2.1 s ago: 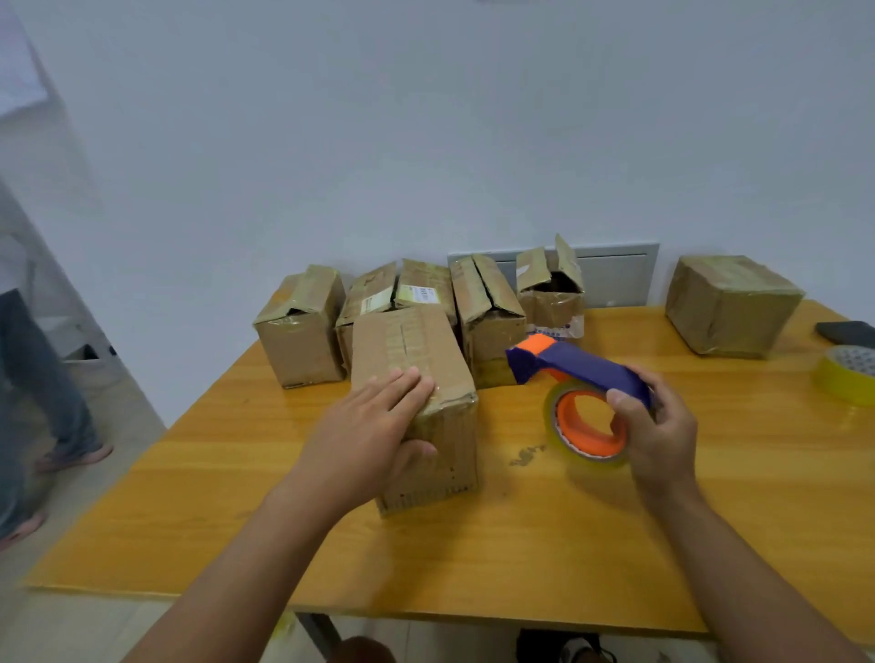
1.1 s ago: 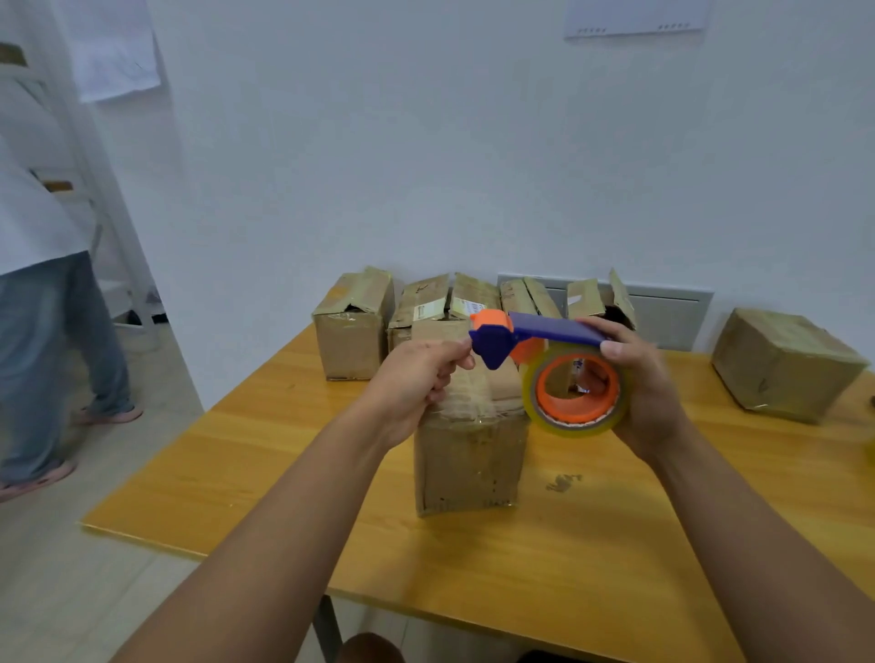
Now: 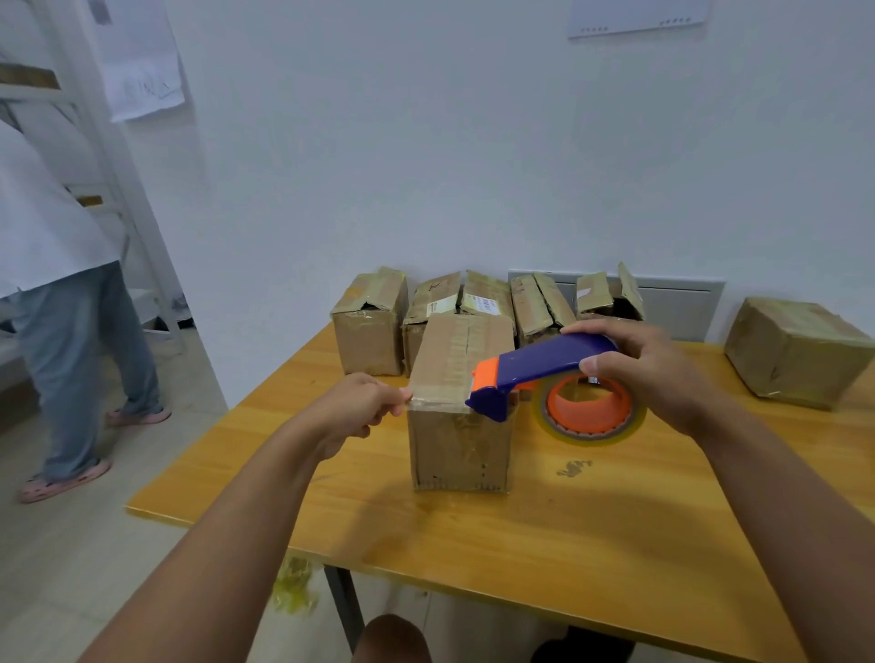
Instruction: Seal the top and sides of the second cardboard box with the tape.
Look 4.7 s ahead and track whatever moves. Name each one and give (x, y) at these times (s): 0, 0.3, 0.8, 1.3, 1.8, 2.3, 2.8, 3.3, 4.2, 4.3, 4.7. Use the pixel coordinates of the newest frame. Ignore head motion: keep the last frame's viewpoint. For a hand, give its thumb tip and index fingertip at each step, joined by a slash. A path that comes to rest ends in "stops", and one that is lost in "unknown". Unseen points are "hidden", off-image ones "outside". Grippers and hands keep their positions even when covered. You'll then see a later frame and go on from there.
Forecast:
taped cardboard box: (461, 405) (461, 405) (466, 404) (472, 403) (486, 399) (496, 403) (507, 400) (509, 398) (521, 387) (531, 388) (514, 389)
blue and orange tape dispenser: (563, 381) (564, 387) (562, 392) (599, 393) (602, 406) (648, 414) (626, 406) (616, 417) (582, 439) stops
left hand: (410, 394)/(395, 416) (411, 384)/(384, 445) (469, 433)/(457, 382) (459, 417)/(456, 396) (484, 428)/(488, 389) (485, 425)/(498, 387) (496, 412)/(522, 371) (524, 399)/(502, 382) (529, 423)/(497, 390) (519, 395)/(501, 366) (500, 398)/(488, 380)
right hand: (582, 361)/(560, 330) (584, 367)/(565, 334) (589, 374)/(566, 339) (631, 384)/(607, 342) (628, 399)/(610, 356) (687, 409)/(654, 363) (606, 373)/(603, 376) (622, 404)/(643, 381) (582, 440)/(612, 413) (586, 439)/(613, 412) (590, 441)/(614, 411)

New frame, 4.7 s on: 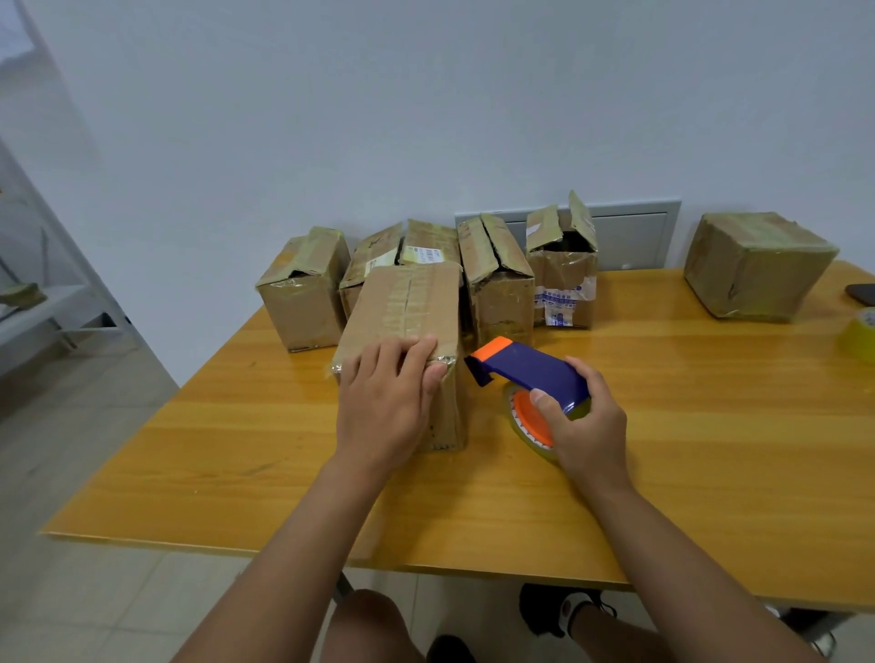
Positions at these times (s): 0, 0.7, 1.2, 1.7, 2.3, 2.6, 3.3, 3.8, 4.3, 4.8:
left hand: (434, 358)/(424, 340) (452, 366)/(426, 336) (480, 380)/(425, 355) (447, 370)/(425, 350) (427, 363)/(422, 335) (396, 353)/(382, 339) (400, 375)/(392, 345) (380, 375)/(391, 345) (373, 371)/(392, 348) (396, 366)/(396, 339)

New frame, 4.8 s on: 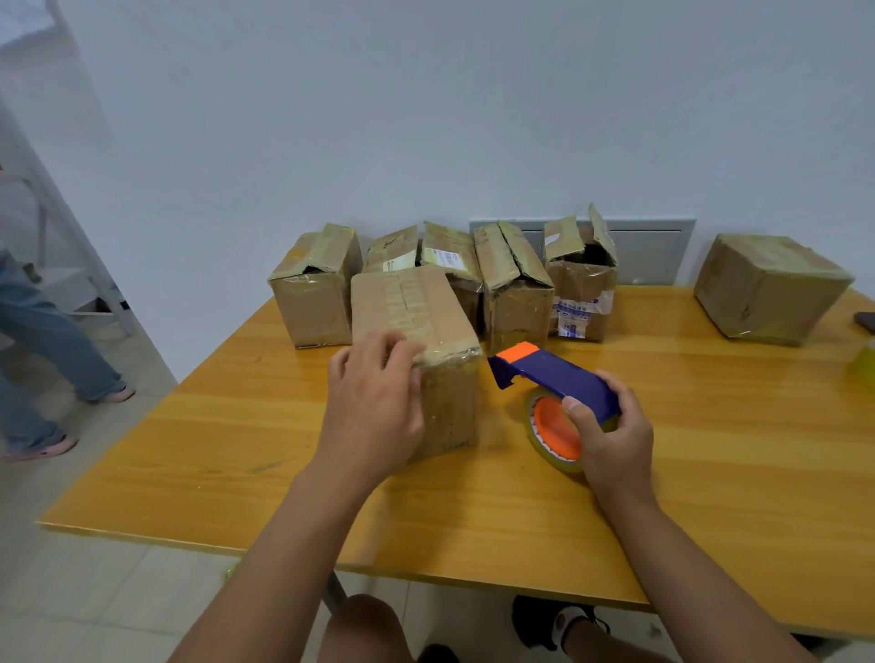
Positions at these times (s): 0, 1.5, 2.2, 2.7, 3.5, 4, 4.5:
taped cardboard box: (418, 358) (388, 363) (408, 380) (403, 379) (395, 393) stops
blue and orange tape dispenser: (558, 395) (577, 392) (566, 394) (570, 342) (500, 321) (484, 321) (514, 327)
left hand: (418, 370)/(419, 342) (474, 366)/(450, 324) (402, 390)/(401, 333) (403, 383)/(409, 341) (376, 270)/(405, 306) (366, 322)/(379, 352) (340, 346)/(327, 391)
right hand: (571, 399)/(592, 369) (585, 391)/(620, 369) (581, 394)/(600, 370) (621, 339)/(613, 309) (557, 307)/(524, 265) (527, 313)/(501, 255) (538, 303)/(510, 265)

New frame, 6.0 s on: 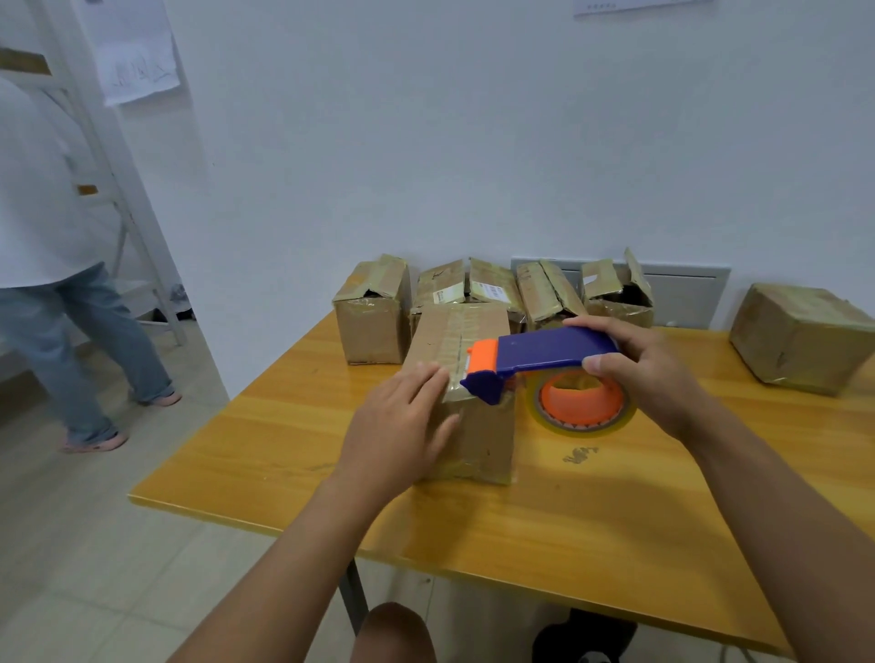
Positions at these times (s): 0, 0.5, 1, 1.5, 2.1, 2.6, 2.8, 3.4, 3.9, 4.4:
taped cardboard box: (461, 394) (462, 394) (465, 388) (466, 386) (467, 386) (467, 381) stops
blue and orange tape dispenser: (554, 370) (546, 378) (599, 390) (627, 389) (623, 409) (585, 410) (582, 415) stops
left hand: (449, 415)/(443, 374) (457, 406)/(446, 366) (475, 415)/(472, 370) (467, 411)/(472, 373) (493, 414)/(481, 370) (513, 376)/(479, 376) (509, 395)/(476, 388) (488, 363)/(483, 377) (493, 383)/(482, 375) (501, 391)/(481, 371)
right hand: (588, 361)/(559, 319) (573, 368)/(556, 330) (634, 380)/(608, 339) (651, 383)/(623, 337) (619, 386)/(627, 373) (585, 404)/(613, 383) (581, 418)/(613, 392) stops

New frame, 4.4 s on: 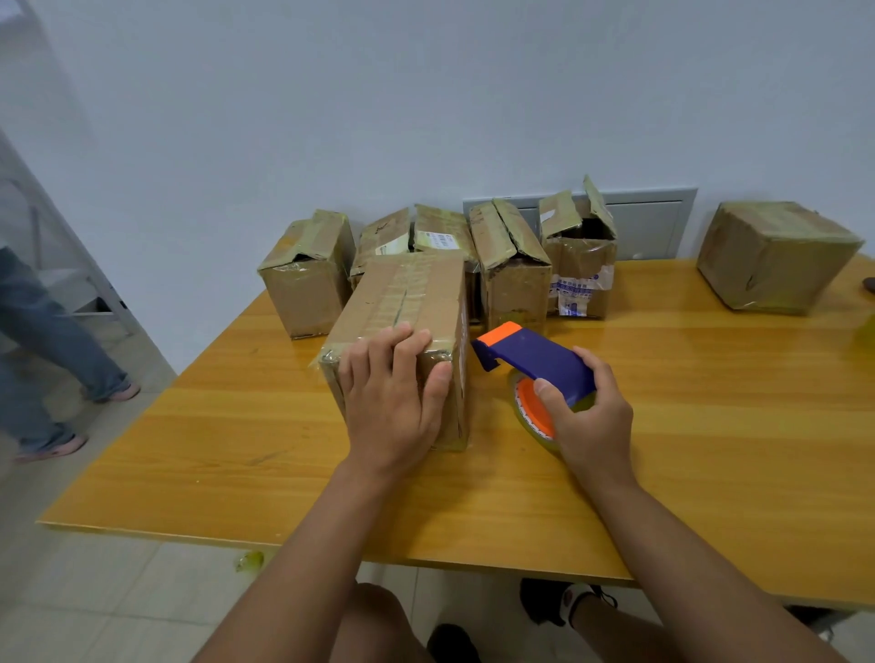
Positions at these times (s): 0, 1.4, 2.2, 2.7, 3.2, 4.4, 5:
taped cardboard box: (402, 347) (411, 351) (393, 354) (387, 359) (346, 369) (349, 367) (392, 380)
left hand: (443, 356)/(421, 334) (436, 356)/(421, 327) (418, 361)/(414, 342) (425, 378)/(431, 333) (437, 375)/(418, 346) (425, 369)/(420, 347) (313, 398)/(355, 362)
right hand: (540, 381)/(574, 345) (542, 381)/(573, 347) (541, 381)/(573, 347) (543, 381)/(577, 346) (541, 381)/(574, 345) (541, 379)/(576, 346) (562, 369)/(594, 347)

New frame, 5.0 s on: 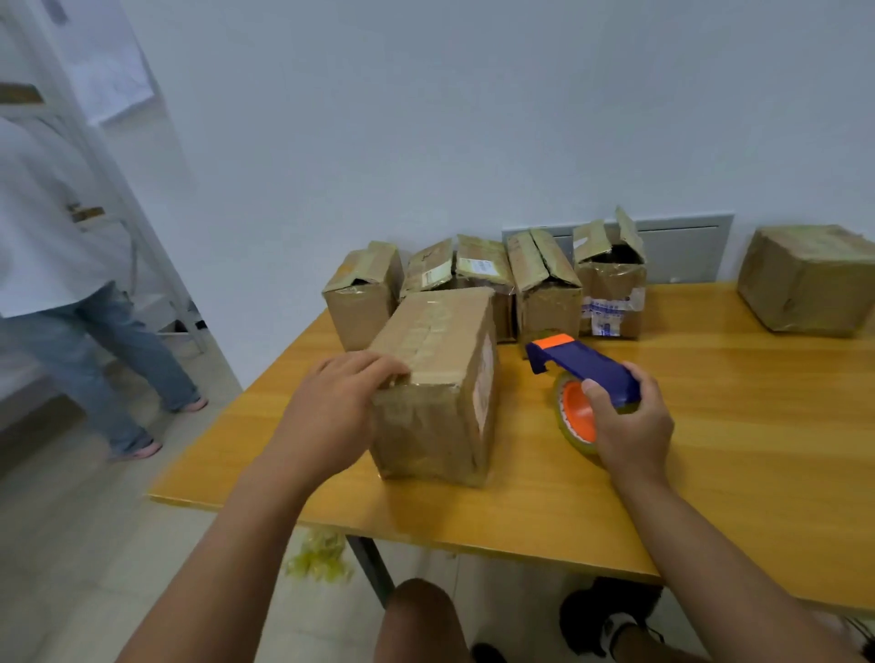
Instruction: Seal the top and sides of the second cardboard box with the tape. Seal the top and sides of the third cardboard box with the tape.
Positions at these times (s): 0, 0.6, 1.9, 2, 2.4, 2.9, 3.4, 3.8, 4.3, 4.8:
taped cardboard box: (435, 383) (394, 387) (442, 367) (440, 366) (438, 368) (440, 369) (555, 405) (751, 383) (760, 300) (737, 263)
blue and orange tape dispenser: (585, 384) (584, 384) (575, 386) (574, 385) (575, 386) (574, 386) (710, 367) outside outside (874, 360)
left hand: (370, 395)/(404, 367) (363, 382)/(372, 337) (433, 374)/(438, 353) (415, 366)/(427, 345) (392, 373)/(403, 344) (390, 381)/(401, 349) (508, 412)/(516, 374) (733, 408)/(707, 343) (744, 311)/(741, 275) (731, 270)/(725, 242)
right hand: (588, 380)/(620, 362) (588, 380)/(622, 361) (579, 389)/(609, 360) (580, 389)/(608, 361) (580, 389)/(610, 360) (578, 385)/(609, 360) (727, 364)/(762, 347) outside outside outside

